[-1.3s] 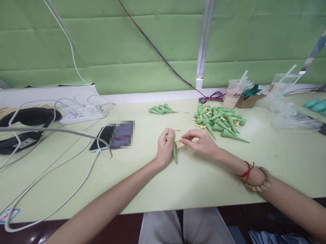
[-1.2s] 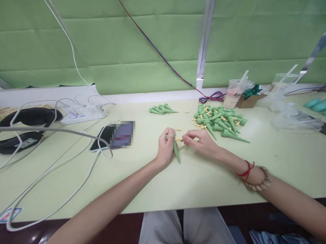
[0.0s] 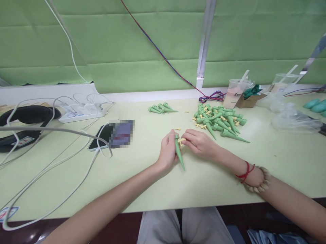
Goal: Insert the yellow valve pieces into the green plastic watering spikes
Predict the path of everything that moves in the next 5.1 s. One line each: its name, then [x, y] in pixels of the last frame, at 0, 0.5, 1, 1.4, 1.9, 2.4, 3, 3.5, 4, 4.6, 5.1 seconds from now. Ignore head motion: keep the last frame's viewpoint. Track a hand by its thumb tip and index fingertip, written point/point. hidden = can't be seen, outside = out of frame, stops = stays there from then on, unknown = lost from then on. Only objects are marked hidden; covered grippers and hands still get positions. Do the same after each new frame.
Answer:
green plastic watering spike: [179, 151] [180, 151] [179, 149] [176, 149] [177, 148] [176, 151] [175, 152] [171, 139] [176, 148] [179, 142] hidden
yellow valve piece: [181, 141] [181, 141] [181, 138] [180, 139] [180, 138] [181, 142] [180, 141] [180, 138] [180, 137] [181, 133] hidden
left hand: [176, 129]/[179, 140] [176, 129]/[179, 140] [175, 128]/[178, 139] [176, 132]/[175, 136] [175, 126]/[179, 137] [175, 132]/[176, 138] [175, 131]/[177, 139] [176, 132]/[175, 137] [176, 128]/[176, 137] [182, 133]/[177, 132] [165, 126]/[162, 121]
right hand: [182, 141]/[185, 145] [184, 139]/[185, 143] [183, 138]/[186, 144] [183, 137]/[185, 145] [183, 140]/[184, 144] [183, 144]/[189, 150] [182, 141]/[183, 146] [179, 141]/[179, 146] [177, 141]/[178, 143] [181, 133]/[181, 140] [217, 109]/[215, 105]

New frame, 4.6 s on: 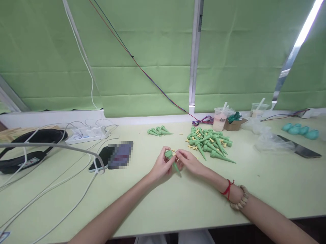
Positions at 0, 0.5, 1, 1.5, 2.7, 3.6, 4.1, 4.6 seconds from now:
green plastic watering spike: hidden hidden hidden [167, 134] [171, 160] [172, 160] [170, 155] [161, 147]
left hand: [176, 154]/[172, 153] [162, 147]/[160, 143] [156, 141]/[156, 135] [164, 135]/[166, 133] [174, 151]/[178, 155] [175, 152]/[178, 156] [172, 149]/[176, 153] [159, 142]/[163, 145]
right hand: [175, 154]/[175, 160] [207, 133]/[205, 129] [201, 136]/[199, 132] [197, 138]/[194, 137] [182, 138]/[180, 135] [179, 143]/[179, 140] [188, 140]/[184, 140] [196, 150]/[193, 152]

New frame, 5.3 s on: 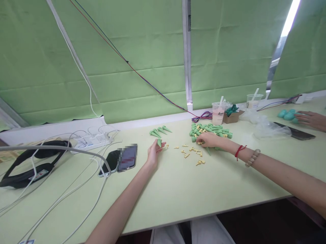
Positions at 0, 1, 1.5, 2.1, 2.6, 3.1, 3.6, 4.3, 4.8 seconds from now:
green plastic watering spike: [159, 142] [172, 148] [182, 155] [185, 155] [175, 147] [173, 146] [170, 145] [166, 142] [164, 141]
yellow valve piece: hidden [190, 150] [186, 144] [188, 143] [194, 136] [196, 137] [195, 133] [197, 133] [202, 129]
left hand: [157, 139]/[162, 141] [171, 142]/[176, 146] [179, 146]/[181, 147] [182, 150]/[184, 144] [172, 142]/[172, 137] [169, 141]/[171, 138] [167, 140]/[169, 136] [162, 137]/[164, 133] [160, 137]/[163, 134]
right hand: [204, 144]/[197, 144] [190, 152]/[191, 151] [189, 144]/[188, 144] [188, 145]/[187, 141] [194, 137]/[191, 135] [197, 135]/[193, 135] [198, 133]/[195, 132] [201, 133]/[197, 132] [205, 128]/[202, 125]

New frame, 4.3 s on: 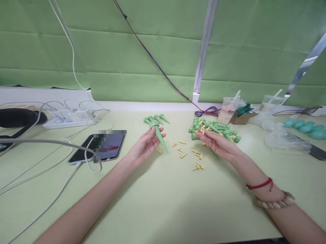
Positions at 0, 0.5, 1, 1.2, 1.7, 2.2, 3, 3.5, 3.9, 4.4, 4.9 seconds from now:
green plastic watering spike: [159, 136] [158, 134] [161, 138] [167, 145] [182, 159] [177, 154] [181, 154] [179, 155] [181, 157] stops
yellow valve piece: [201, 131] [208, 127] [199, 131] [198, 136] [188, 144] [192, 138] [191, 138] [189, 141] [186, 148] [187, 149] [187, 154]
left hand: [155, 128]/[160, 125] [153, 128]/[157, 124] [158, 131]/[163, 127] [165, 137]/[169, 132] [181, 153]/[180, 143] [178, 147]/[177, 136] [179, 150]/[176, 139] [177, 149]/[178, 136] [180, 151]/[181, 139] stops
right hand: [205, 131]/[201, 130] [212, 127]/[209, 122] [203, 132]/[200, 129] [199, 138]/[197, 133] [191, 145]/[187, 142] [196, 137]/[193, 137] [195, 139]/[192, 137] [193, 143]/[190, 140] [190, 149]/[188, 147] [190, 150]/[188, 147] [189, 157]/[188, 155]

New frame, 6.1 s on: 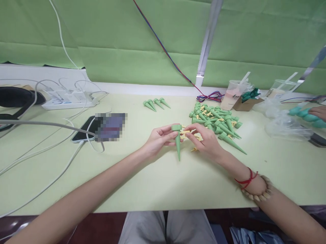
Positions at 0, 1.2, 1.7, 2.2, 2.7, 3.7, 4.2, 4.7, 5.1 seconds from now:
left hand: [179, 133]/[181, 126] [180, 133]/[181, 126] [182, 139]/[182, 127] [180, 132]/[180, 124] [183, 139]/[182, 126] [181, 136]/[180, 129] [183, 142]/[182, 129] [182, 137]/[180, 128] [183, 140]/[181, 128]
right hand: [187, 134]/[185, 133] [187, 134]/[185, 134] [185, 131]/[190, 146] [188, 136]/[185, 130] [185, 135]/[190, 148] [184, 134]/[184, 142] [184, 139]/[191, 151] [184, 144]/[185, 140] [187, 140]/[188, 145]

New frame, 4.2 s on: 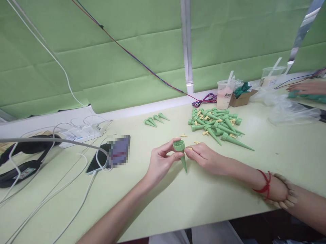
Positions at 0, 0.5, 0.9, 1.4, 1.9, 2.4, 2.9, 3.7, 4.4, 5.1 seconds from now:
green plastic watering spike: [182, 155] [182, 156] [183, 156] [182, 156] [181, 153] [177, 148] stops
yellow valve piece: hidden hidden hidden hidden hidden [200, 146] [190, 135] [188, 136] [186, 145] [184, 142]
left hand: [184, 153]/[181, 140] [182, 149]/[180, 139] [184, 151]/[181, 139] [182, 147]/[185, 140] [183, 150]/[180, 138] [176, 141]/[176, 138] [177, 142]/[178, 136] [177, 143]/[174, 132] [179, 147]/[178, 134] [180, 146]/[177, 134]
right hand: [185, 150]/[195, 160] [186, 155]/[187, 150] [188, 151]/[191, 155] [187, 149]/[186, 145] [184, 147]/[195, 159] [202, 153]/[202, 147] [193, 138]/[189, 135] [191, 139]/[185, 136] [188, 146]/[185, 146] [185, 147]/[186, 142]

